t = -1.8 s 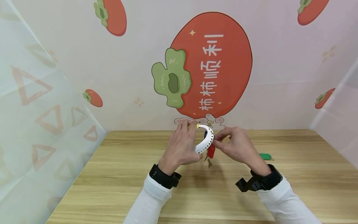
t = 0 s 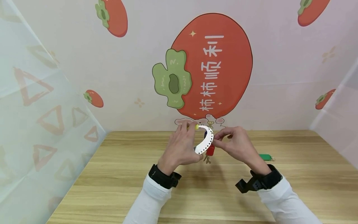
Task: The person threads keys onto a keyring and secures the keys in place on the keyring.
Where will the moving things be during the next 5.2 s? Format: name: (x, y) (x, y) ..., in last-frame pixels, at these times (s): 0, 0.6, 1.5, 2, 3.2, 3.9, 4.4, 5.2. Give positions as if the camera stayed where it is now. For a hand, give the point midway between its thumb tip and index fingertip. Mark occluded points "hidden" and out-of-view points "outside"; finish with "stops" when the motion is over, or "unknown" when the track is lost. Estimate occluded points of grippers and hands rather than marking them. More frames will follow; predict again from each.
right hand: (210, 143) (210, 143) (210, 143) (211, 143) (213, 142) (226, 143) (242, 148) (253, 156)

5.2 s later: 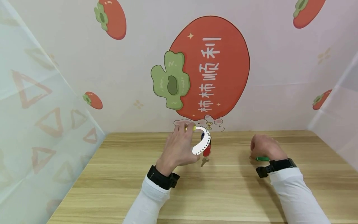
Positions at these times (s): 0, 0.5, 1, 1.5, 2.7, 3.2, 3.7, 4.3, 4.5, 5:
key with green tag: (262, 159) (262, 159) (261, 160) (260, 160) (257, 150) (253, 145) (243, 142) (231, 142) (228, 140) (223, 143)
right hand: (251, 156) (252, 158) (252, 160) (254, 158) (258, 144) (252, 134) (242, 132) (229, 133) (226, 133) (221, 136)

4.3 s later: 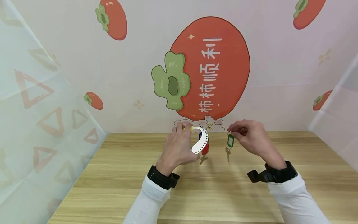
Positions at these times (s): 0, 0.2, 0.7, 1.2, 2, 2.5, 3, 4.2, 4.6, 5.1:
white perforated keyring plate with blue-tagged key: (202, 141) (203, 141) (202, 141) (203, 143) (203, 144) (204, 144) (201, 144) (197, 146) stops
key with green tag: (230, 142) (227, 141) (223, 144) (224, 145) (219, 149) (217, 148) (221, 152) (227, 143) (228, 142) (224, 141)
left hand: (193, 140) (193, 140) (195, 140) (197, 142) (193, 144) (196, 144) (193, 144) (187, 147) (187, 147) (188, 144)
right hand: (229, 133) (226, 134) (221, 136) (220, 137) (216, 142) (218, 142) (223, 145) (228, 136) (228, 132) (227, 132)

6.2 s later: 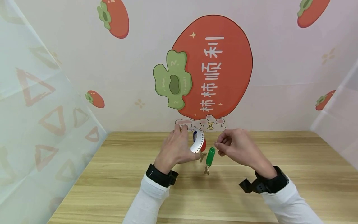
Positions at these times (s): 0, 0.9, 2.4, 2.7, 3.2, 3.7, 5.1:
right hand: (214, 148) (211, 150) (207, 149) stops

